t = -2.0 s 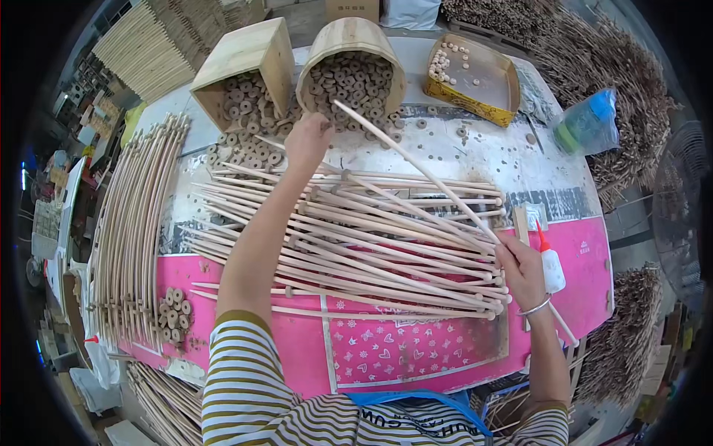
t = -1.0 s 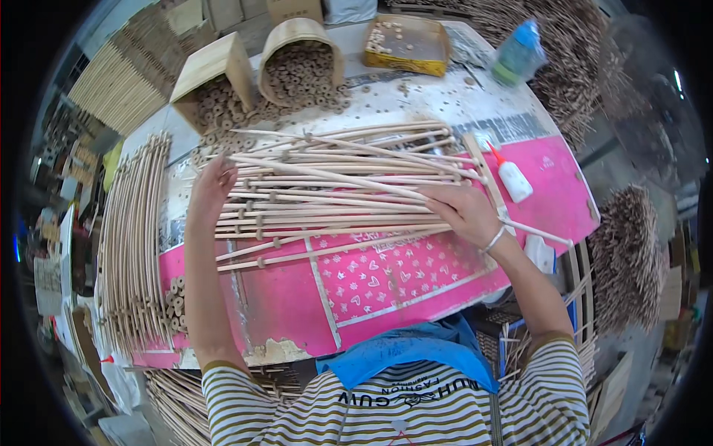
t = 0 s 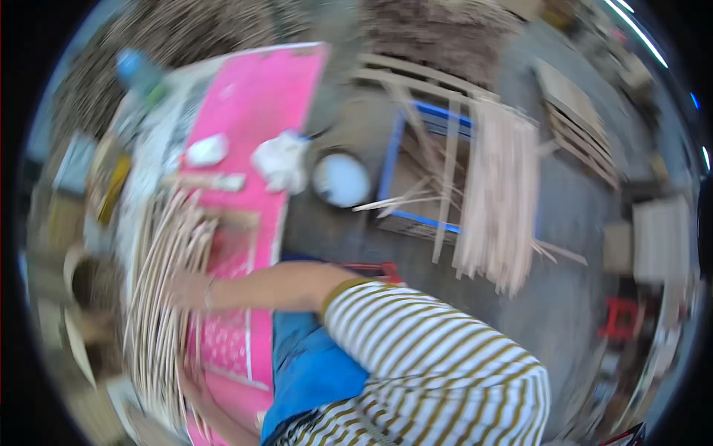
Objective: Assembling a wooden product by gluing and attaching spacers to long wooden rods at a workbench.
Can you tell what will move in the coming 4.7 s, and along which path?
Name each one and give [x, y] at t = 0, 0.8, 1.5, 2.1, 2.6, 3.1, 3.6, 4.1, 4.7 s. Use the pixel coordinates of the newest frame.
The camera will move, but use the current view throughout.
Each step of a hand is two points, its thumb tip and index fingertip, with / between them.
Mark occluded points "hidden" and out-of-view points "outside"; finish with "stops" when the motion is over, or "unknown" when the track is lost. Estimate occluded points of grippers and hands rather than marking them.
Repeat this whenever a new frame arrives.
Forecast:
ball-tipped wooden rod: [212, 279] [213, 299] [212, 298] [232, 308] [238, 303] [223, 329] stops
bundle of wooden rods with spacers: [150, 273] [150, 273] [151, 273] [156, 284] [162, 294] [166, 309] [151, 311] [134, 292] [137, 288]
bundle of wooden rods with spacers: hidden hidden hidden hidden hidden [201, 326] [195, 317] [200, 313] [204, 310]
left hand: [178, 362]/[180, 353] [163, 301]/[139, 268] [166, 292]/[144, 269] [188, 288]/[151, 260] [177, 285]/[157, 250] [171, 284]/[158, 260] [183, 313]/[172, 303] [186, 318]/[172, 312] [165, 279]/[161, 275]
right hand: [186, 299]/[180, 298] [221, 301]/[197, 300] [193, 293]/[172, 262] [240, 312]/[187, 295] [253, 306]/[198, 301] [190, 243]/[164, 243] [174, 242]/[158, 244] [146, 238]/[128, 238] [157, 232]/[131, 224]

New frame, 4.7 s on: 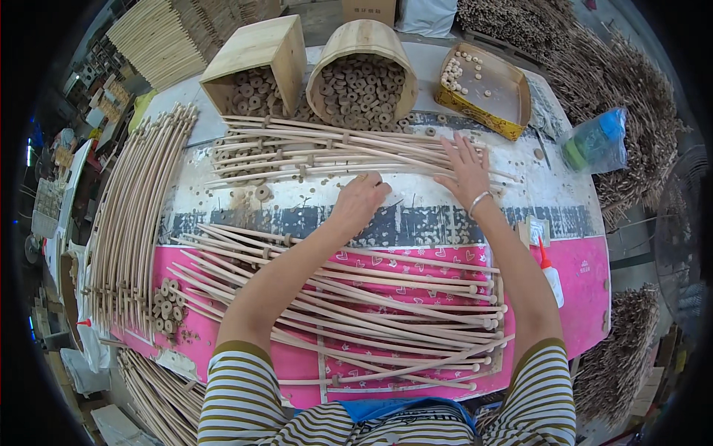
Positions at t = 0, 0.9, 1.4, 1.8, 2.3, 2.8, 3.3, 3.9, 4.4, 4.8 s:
ball-tipped wooden rod: [396, 371] [389, 371] [400, 369] [400, 369] [400, 369] [400, 369] [393, 369] [403, 369] [405, 388] [405, 388]
bundle of wooden rods with spacers: [356, 151] [382, 146] stops
bundle of wooden rods with spacers: [356, 268] [362, 267] [357, 260] [347, 191] [372, 132] stops
bundle of ball-tipped wooden rods: [351, 310] [353, 313] [363, 304] [363, 304] [363, 304] [366, 298] [360, 304] [378, 237] [381, 214] [376, 214]
left hand: [381, 200]/[384, 193] [318, 276]/[343, 247] [311, 276]/[316, 246] [303, 206]/[314, 179] [334, 149]/[351, 112] [345, 302]/[370, 270] [319, 316]/[355, 290] [328, 250]/[342, 232] [355, 203]/[362, 194] [358, 208]/[371, 184]
right hand: [436, 179]/[442, 139] [403, 361]/[406, 321] [407, 361]/[404, 323] [407, 364]/[404, 325] [406, 371]/[404, 331] [407, 361]/[410, 325] [396, 380]/[401, 349] [417, 358]/[415, 345] [413, 302]/[419, 271] [405, 248]/[407, 226]

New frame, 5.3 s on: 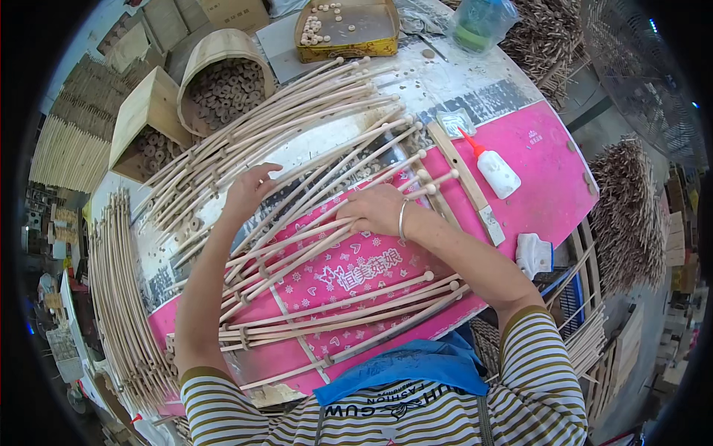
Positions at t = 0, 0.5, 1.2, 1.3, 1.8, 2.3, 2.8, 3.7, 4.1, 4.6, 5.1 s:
bundle of ball-tipped wooden rods: [312, 206] [316, 205] [305, 227] [306, 226] [307, 229] [314, 222] [310, 231] [314, 232] [314, 217] [316, 214] [317, 228]
left hand: [273, 185]/[278, 174] [267, 186]/[276, 173] [269, 230]/[269, 195] [272, 230]/[273, 195] [273, 219]/[279, 190] [281, 199]/[298, 184] [297, 266]/[302, 238] [249, 185]/[252, 174] [290, 183]/[295, 175] [293, 186]/[309, 172] [299, 234]/[301, 211]
right hand: [354, 232]/[344, 219] [357, 164]/[348, 148] [374, 180]/[373, 173] [371, 168]/[368, 160] [371, 169]/[370, 164] [387, 159]/[375, 143] [419, 190]/[413, 172] [420, 165]/[411, 162] [430, 144]/[422, 141] [445, 132]/[439, 125] [433, 222]/[432, 215]

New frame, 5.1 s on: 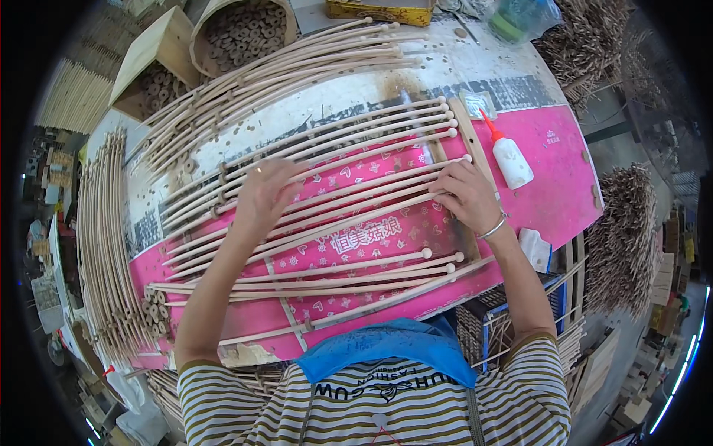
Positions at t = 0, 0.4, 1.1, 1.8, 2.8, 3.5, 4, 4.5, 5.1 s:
ball-tipped wooden rod: [362, 310] [362, 310] [362, 310] [362, 310] [380, 309] [379, 311] [393, 300] [363, 255] [371, 257]
ball-tipped wooden rod: [303, 274] [303, 274] [303, 274] [303, 274] [310, 272] [353, 224] [354, 230] [346, 230] [341, 231]
left hand: [298, 188]/[304, 164] [291, 242]/[298, 209] [293, 224]/[302, 200] [321, 219]/[339, 199] [309, 285]/[324, 260] [351, 234]/[361, 216] [336, 241]/[360, 221] [333, 239]/[342, 223] [337, 282]/[344, 250]
right hand: [438, 198]/[438, 191] [458, 207]/[460, 202] [447, 153]/[452, 150] [467, 163]/[469, 160] [455, 282]/[457, 261] [457, 277]/[459, 268] [458, 273]/[460, 263] [439, 226]/[440, 217] [466, 207]/[461, 188]

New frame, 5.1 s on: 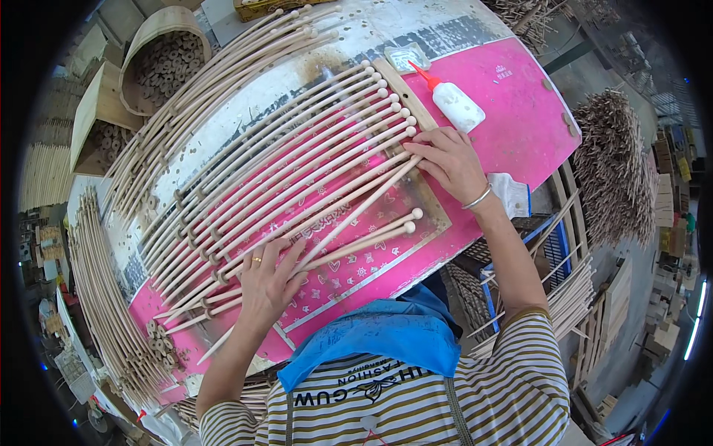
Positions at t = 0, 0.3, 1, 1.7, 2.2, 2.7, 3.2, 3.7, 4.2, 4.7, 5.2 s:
ball-tipped wooden rod: [323, 243] [306, 237] [303, 240] [306, 232] [306, 232] [306, 232] [311, 225] [313, 220] [307, 220] [299, 228] [299, 228]
ball-tipped wooden rod: [295, 223] [293, 223] [293, 223] [293, 223] [293, 223] [293, 223] [296, 210] [295, 207] [297, 209] [293, 219] [293, 219]
pair of ball-tipped wooden rods: [303, 268] [303, 268] [303, 268] [310, 259] [315, 255] [321, 245] [320, 241] stops
left hand: [305, 275]/[302, 242] [269, 271]/[279, 247] [268, 269]/[281, 244] [274, 290]/[267, 265] [268, 280]/[269, 266] [278, 248]/[283, 230] [296, 229]/[316, 211] [289, 212]/[297, 196] [304, 209]/[313, 193] [307, 176]/[314, 160] [302, 157]/[316, 143]
right hand: [422, 166]/[411, 148] [423, 162]/[414, 147] [423, 176]/[418, 158] [424, 208]/[413, 189] [449, 192]/[451, 182] [446, 174]/[446, 164] [436, 162]/[435, 152] [436, 156]/[437, 150] [415, 145]/[415, 141] [427, 138]/[420, 131] [470, 163]/[467, 155]

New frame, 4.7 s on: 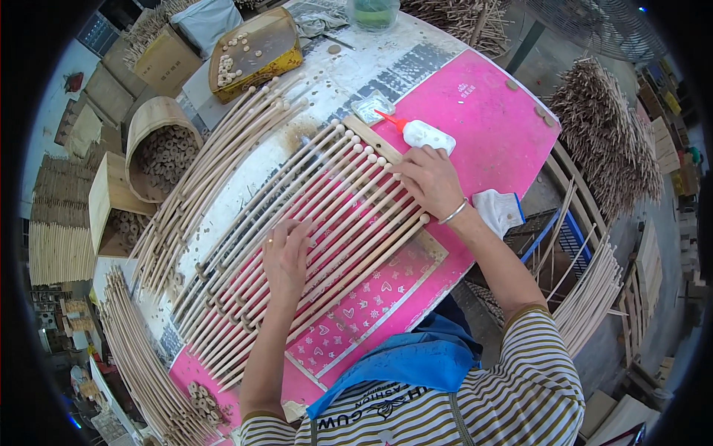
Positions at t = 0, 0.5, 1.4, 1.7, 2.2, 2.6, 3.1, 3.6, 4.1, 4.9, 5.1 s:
white glue bottle with red nozzle: [427, 136] [427, 136] [427, 136] [427, 136] [427, 136] [420, 141] [371, 136] [356, 134] [357, 141] [363, 141] [365, 141]
bundle of ball-tipped wooden rods: [278, 229] [279, 230] [277, 233] [276, 231] [275, 231] [270, 244] stops
left hand: [308, 239]/[310, 224] [300, 222]/[309, 208] [276, 204]/[275, 187] [305, 190]/[310, 179] [316, 187]/[323, 175] [285, 192]/[262, 172] [292, 193]/[269, 174] stops
right hand: [406, 178]/[397, 174] [450, 189]/[445, 183] [430, 213]/[429, 207] [414, 208]/[410, 198] [423, 197]/[420, 186] [419, 163]/[433, 130] [378, 151]/[381, 119] [364, 147]/[365, 117] [366, 150]/[365, 123] unknown

